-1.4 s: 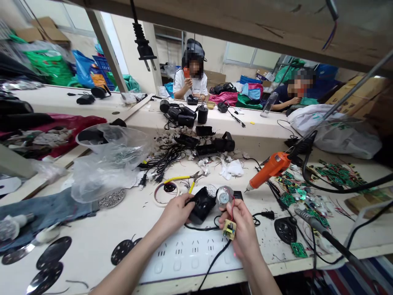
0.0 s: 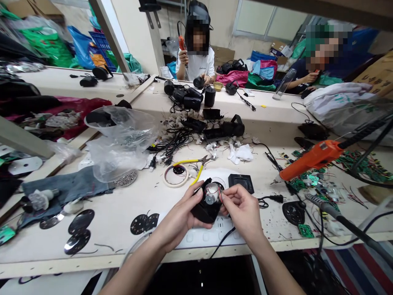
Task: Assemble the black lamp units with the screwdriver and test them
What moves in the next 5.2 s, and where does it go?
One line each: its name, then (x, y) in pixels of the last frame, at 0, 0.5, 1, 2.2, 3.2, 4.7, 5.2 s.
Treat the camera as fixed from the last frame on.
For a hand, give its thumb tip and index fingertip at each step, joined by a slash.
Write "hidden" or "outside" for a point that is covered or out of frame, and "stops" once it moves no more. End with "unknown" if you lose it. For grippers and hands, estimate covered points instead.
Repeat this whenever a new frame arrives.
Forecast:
black lamp unit with wired motor and cord: (207, 204) (205, 207) (205, 208) (205, 206) (205, 231) outside outside
left hand: (204, 190)/(206, 182) (200, 191)/(204, 186) (194, 188)/(203, 186) (196, 187)/(206, 186) (207, 217)/(198, 209) outside/(108, 288) outside
right hand: (220, 194)/(223, 197) (217, 197)/(220, 200) (216, 199)/(219, 203) (219, 200)/(215, 200) (221, 245)/(204, 231) unknown

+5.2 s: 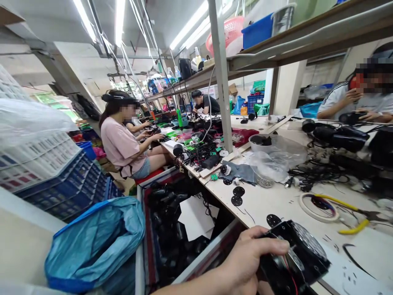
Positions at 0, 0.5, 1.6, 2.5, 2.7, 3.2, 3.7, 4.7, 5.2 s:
black lamp unit with wired motor and cord: (294, 261) (275, 256) outside outside outside outside outside outside outside
left hand: (283, 247)/(275, 236) (272, 239)/(262, 225) outside outside outside outside outside outside outside
right hand: (283, 259)/(242, 231) outside outside outside outside unknown

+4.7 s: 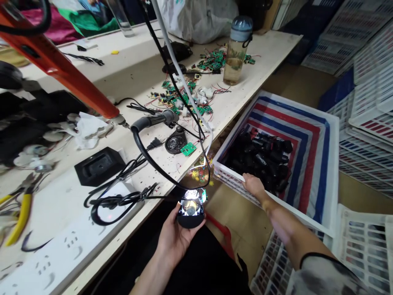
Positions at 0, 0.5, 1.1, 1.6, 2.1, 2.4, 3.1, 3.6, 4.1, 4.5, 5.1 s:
left hand: (183, 205)/(192, 203) (181, 206)/(190, 203) (180, 206)/(191, 204) (180, 206)/(191, 204) (179, 206)/(189, 204) (180, 206)/(190, 205) (180, 206)/(191, 205) (180, 206)/(191, 205) (179, 206)/(191, 205) (174, 208)/(187, 205) (174, 209)/(187, 206)

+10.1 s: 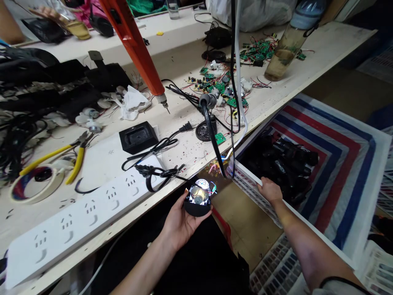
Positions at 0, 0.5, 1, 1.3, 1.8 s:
white plastic crate with striped liner: (309, 167) (309, 167) (307, 168) (306, 168) (303, 176)

